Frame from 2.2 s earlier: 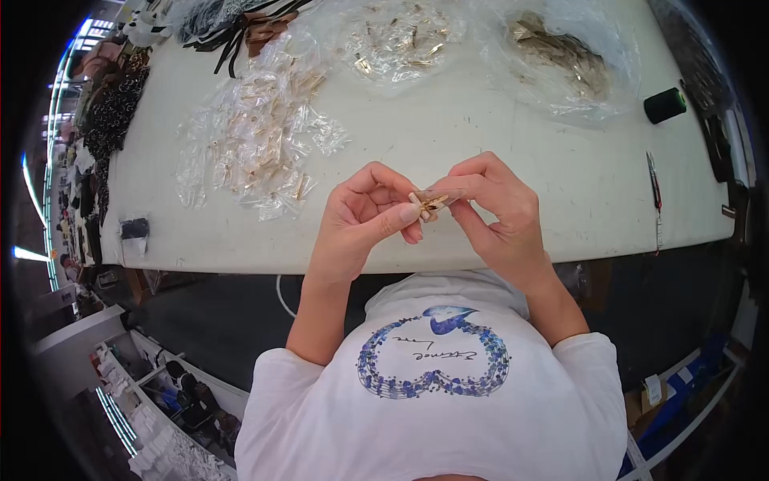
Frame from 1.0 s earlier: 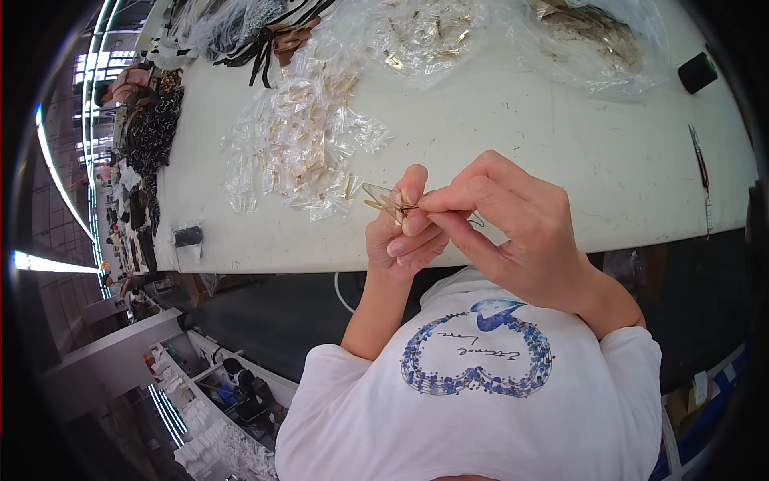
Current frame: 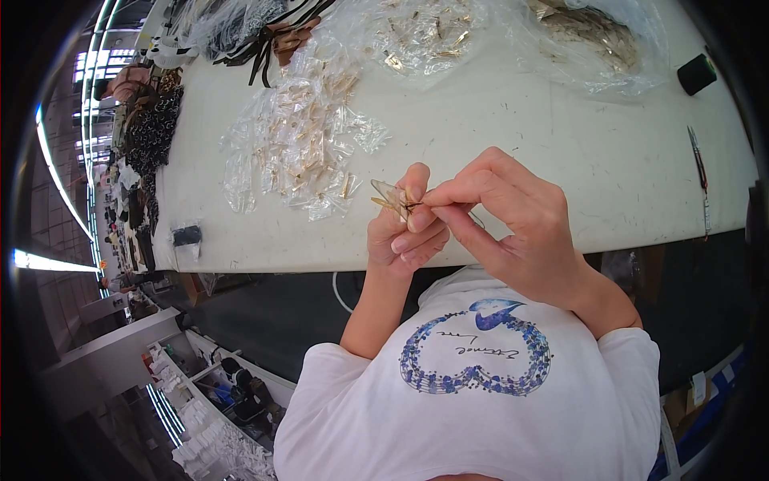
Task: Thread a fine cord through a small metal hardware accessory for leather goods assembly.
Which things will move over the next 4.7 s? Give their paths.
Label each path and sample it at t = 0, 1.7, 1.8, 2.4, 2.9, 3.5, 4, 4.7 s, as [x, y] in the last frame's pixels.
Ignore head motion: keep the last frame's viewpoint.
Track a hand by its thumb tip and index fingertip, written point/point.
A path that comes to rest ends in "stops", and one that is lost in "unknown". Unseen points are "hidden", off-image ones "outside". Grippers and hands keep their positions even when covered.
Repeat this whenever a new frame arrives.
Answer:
gold hardware accessory with translucent triangular piece: [393, 200] [399, 199] [400, 199] [447, 192] [449, 197] [435, 190] [414, 160] [316, 145]
fine dark cord: [417, 204] [422, 203] [423, 203] [468, 223] [470, 232] [487, 191] [502, 148] [458, 138]
left hand: [397, 215]/[397, 194] [404, 218]/[401, 193] [405, 217]/[403, 192] [432, 197]/[430, 185] [453, 194]/[453, 181] [440, 192]/[442, 181] [407, 176]/[407, 165] [322, 160]/[310, 151]
right hand: [452, 207]/[443, 202] [456, 204]/[447, 198] [456, 204]/[448, 197] [470, 176]/[453, 162] [462, 195]/[450, 184] [446, 209]/[440, 214] [676, 86]/[665, 81] unknown

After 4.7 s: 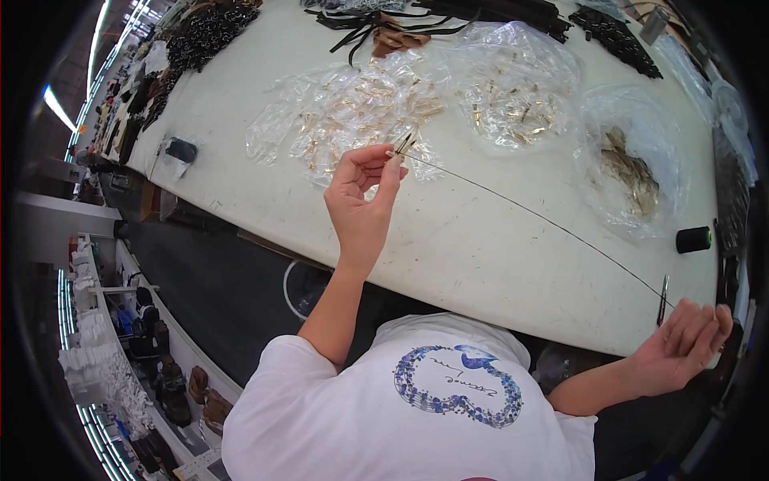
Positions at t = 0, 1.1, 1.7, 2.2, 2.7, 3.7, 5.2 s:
gold hardware accessory with translucent triangular piece: [401, 149] [496, 223] [497, 226] [500, 231] [496, 190] [495, 245] [407, 194]
fine dark cord: [541, 218] [495, 245] [491, 245] [493, 247] [512, 233] [492, 266] [493, 251]
left hand: [398, 165]/[392, 151] [477, 232]/[477, 215] [480, 236]/[480, 217] [484, 230]/[495, 221] [481, 202]/[476, 188] [483, 239]/[483, 231] [395, 192]/[402, 188]
right hand: [710, 324]/[712, 305] [505, 254]/[506, 239] [506, 252]/[507, 236] [508, 246]/[514, 234] [492, 237]/[505, 215] [515, 247]/[514, 227] [688, 291]/[689, 278]

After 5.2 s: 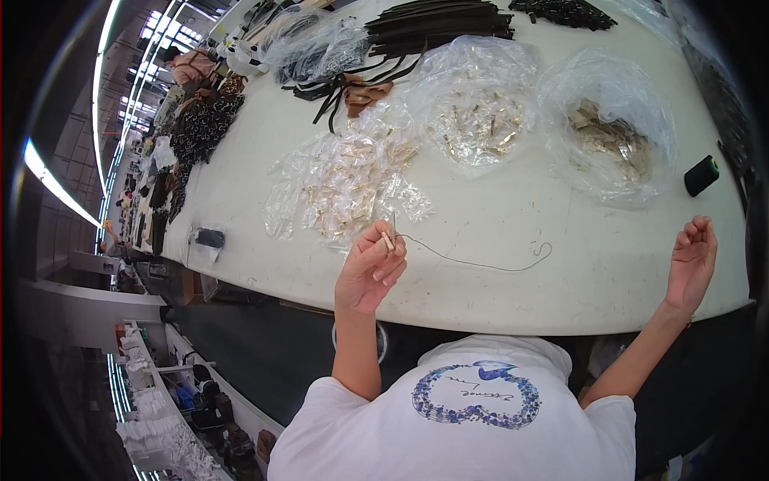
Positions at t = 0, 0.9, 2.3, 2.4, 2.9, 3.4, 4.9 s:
gold hardware accessory with translucent triangular piece: [390, 238] [424, 246] [419, 223] [387, 217] [361, 204] [402, 208] [422, 247]
fine dark cord: [481, 266] [455, 252] [468, 237] [471, 233] [497, 215] [555, 215] [440, 255]
left hand: [379, 240]/[385, 235] [409, 245]/[416, 241] [405, 227]/[416, 222] [376, 223]/[388, 218] [347, 214]/[357, 206] [383, 217]/[395, 209] [424, 252]/[434, 246]
right hand: [707, 232]/[704, 218] [479, 253]/[466, 263] [510, 249]/[503, 253] [543, 249]/[536, 254] [641, 237]/[637, 236] [719, 240]/[716, 225] [463, 263]/[458, 251]

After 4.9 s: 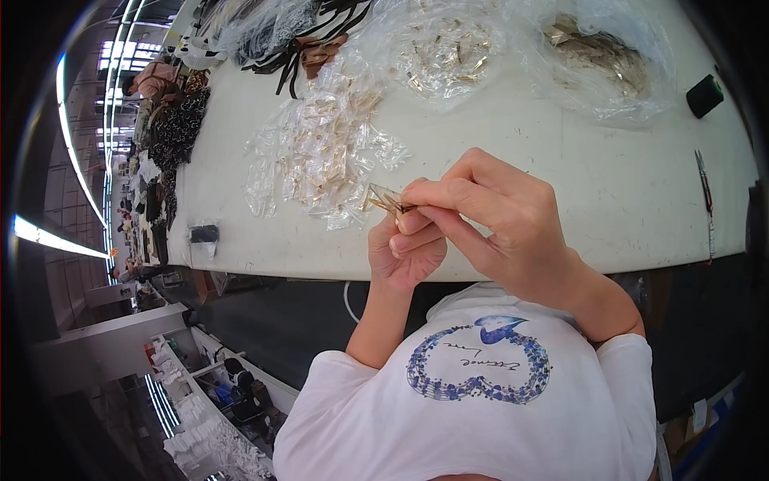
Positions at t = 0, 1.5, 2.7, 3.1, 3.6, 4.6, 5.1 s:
gold hardware accessory with translucent triangular piece: [389, 201] [398, 200] [429, 195] [430, 200] [428, 179] [394, 152] [411, 168]
fine dark cord: [408, 207] [416, 205] [446, 212] [443, 206] [439, 195] [482, 179] [434, 188]
left hand: [393, 205]/[403, 197] [399, 204]/[411, 200] [423, 206]/[416, 194] [427, 208]/[418, 194] [424, 195]/[413, 189] [377, 170]/[379, 158] [394, 186]/[395, 172]
right hand: [436, 213]/[424, 199] [443, 210]/[429, 197] [456, 206]/[433, 173] [447, 205]/[427, 182] [449, 197]/[441, 198] [620, 149]/[609, 127] [440, 199]/[438, 179]

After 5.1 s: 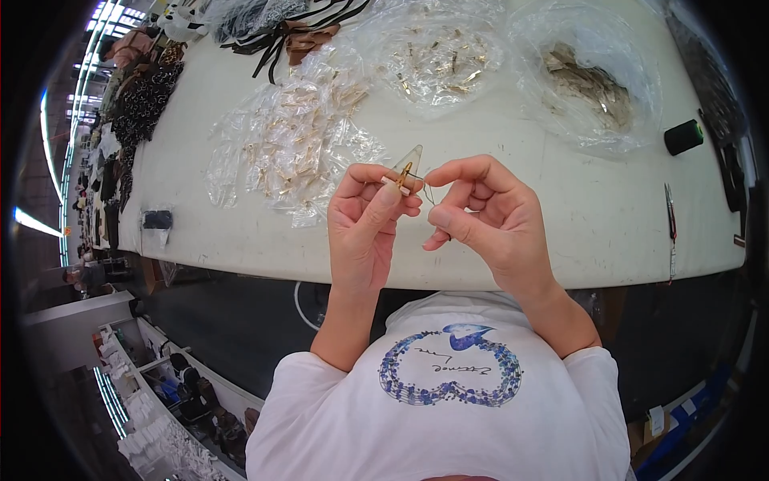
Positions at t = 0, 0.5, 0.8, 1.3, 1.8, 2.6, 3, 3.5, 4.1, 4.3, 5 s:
gold hardware accessory with translucent triangular piece: [405, 172] [413, 188] [420, 187] [453, 186] [440, 194] [295, 183] [318, 187] [400, 232] [407, 229] [409, 228] [384, 237]
fine dark cord: [429, 196] [426, 207] [432, 193] [444, 238] [429, 237] [462, 137] [460, 178] hidden hidden hidden [411, 232]
left hand: [385, 189]/[387, 174] [398, 202]/[393, 186] [404, 199]/[393, 182] [431, 200]/[427, 188] [414, 199]/[424, 196] [278, 192]/[283, 179] [304, 197]/[307, 187] [379, 239]/[375, 221] [390, 235]/[386, 218] [391, 235]/[388, 218] [374, 239]/[389, 225]
right hand: [438, 208]/[437, 187] [433, 216]/[443, 191] [440, 200]/[446, 176] [476, 172]/[477, 148] [454, 192]/[453, 190] [684, 154]/[679, 145] [708, 193]/[706, 185] [434, 217]/[421, 205] [438, 219]/[421, 214] [438, 219]/[421, 215] [426, 222]/[409, 212]

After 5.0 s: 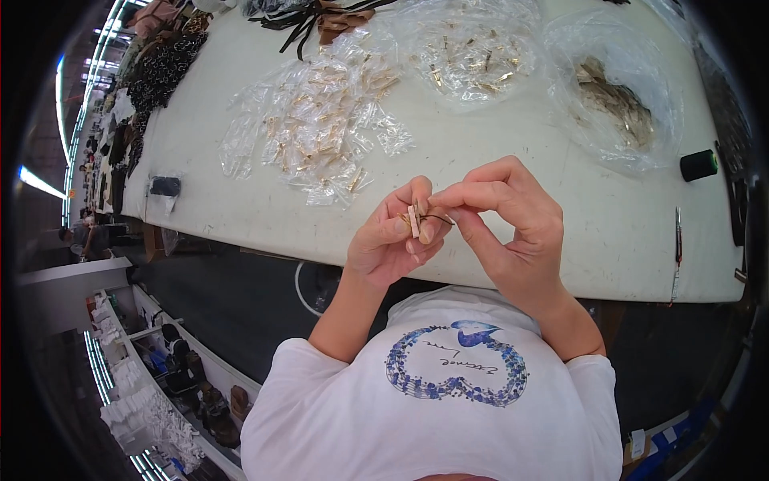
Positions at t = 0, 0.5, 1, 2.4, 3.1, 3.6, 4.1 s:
gold hardware accessory with translucent triangular piece: [413, 220] [388, 218] [394, 219] [320, 148] [440, 177] [445, 191] [450, 187]
fine dark cord: [442, 218] [409, 223] [413, 222] [482, 158] [454, 199] [458, 204] hidden
left hand: [404, 221]/[419, 209] [383, 235]/[397, 209] [388, 232]/[401, 211] [318, 160]/[311, 153] [422, 190]/[412, 171] [437, 204]/[424, 181] [437, 200]/[424, 178]
right hand: [458, 210]/[446, 196] [442, 227]/[427, 208] [445, 226]/[437, 213] [683, 188]/[682, 178] [471, 213]/[476, 169] [468, 217]/[468, 176] [470, 214]/[467, 178]

